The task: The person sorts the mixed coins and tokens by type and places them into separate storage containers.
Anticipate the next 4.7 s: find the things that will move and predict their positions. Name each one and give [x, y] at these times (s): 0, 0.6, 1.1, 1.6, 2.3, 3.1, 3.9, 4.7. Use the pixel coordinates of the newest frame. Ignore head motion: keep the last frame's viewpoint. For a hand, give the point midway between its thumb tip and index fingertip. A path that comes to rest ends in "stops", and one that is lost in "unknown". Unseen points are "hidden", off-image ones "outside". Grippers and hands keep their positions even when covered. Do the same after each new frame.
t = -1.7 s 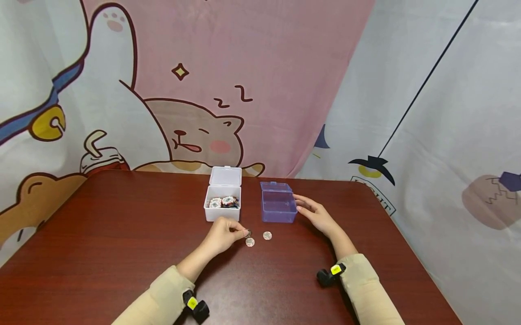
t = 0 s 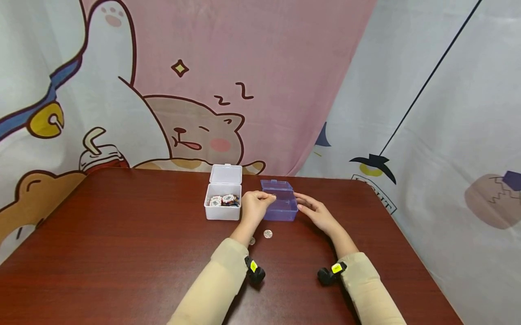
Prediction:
silver coin: [274, 198] [273, 198] [273, 199] [272, 211] stops
left hand: [279, 198] [278, 198] [279, 198] [280, 199] [282, 218] [277, 234] [275, 237] [273, 235]

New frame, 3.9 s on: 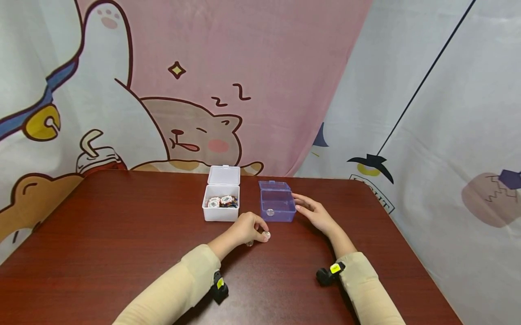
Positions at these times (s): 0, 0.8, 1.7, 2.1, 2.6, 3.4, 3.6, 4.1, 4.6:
silver coin: [266, 235] [264, 237] [273, 223] [274, 208] [273, 201] [272, 201] [272, 201] hidden hidden
left hand: [273, 237] [271, 236] [277, 221] [278, 206] [277, 199] stops

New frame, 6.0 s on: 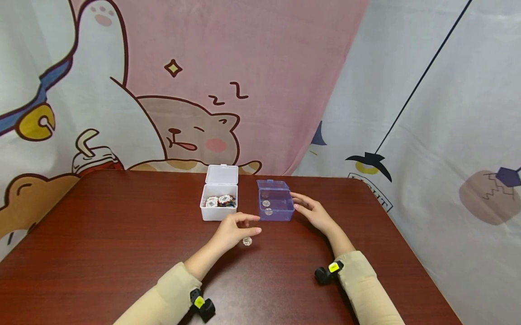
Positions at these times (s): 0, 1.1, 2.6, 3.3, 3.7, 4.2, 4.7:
silver coin: [247, 241] [247, 241] [248, 241] [262, 232] [267, 220] [269, 206] [271, 199]
left hand: [265, 226] [255, 242] [253, 240] [267, 230] [270, 218] [274, 206] [277, 198]

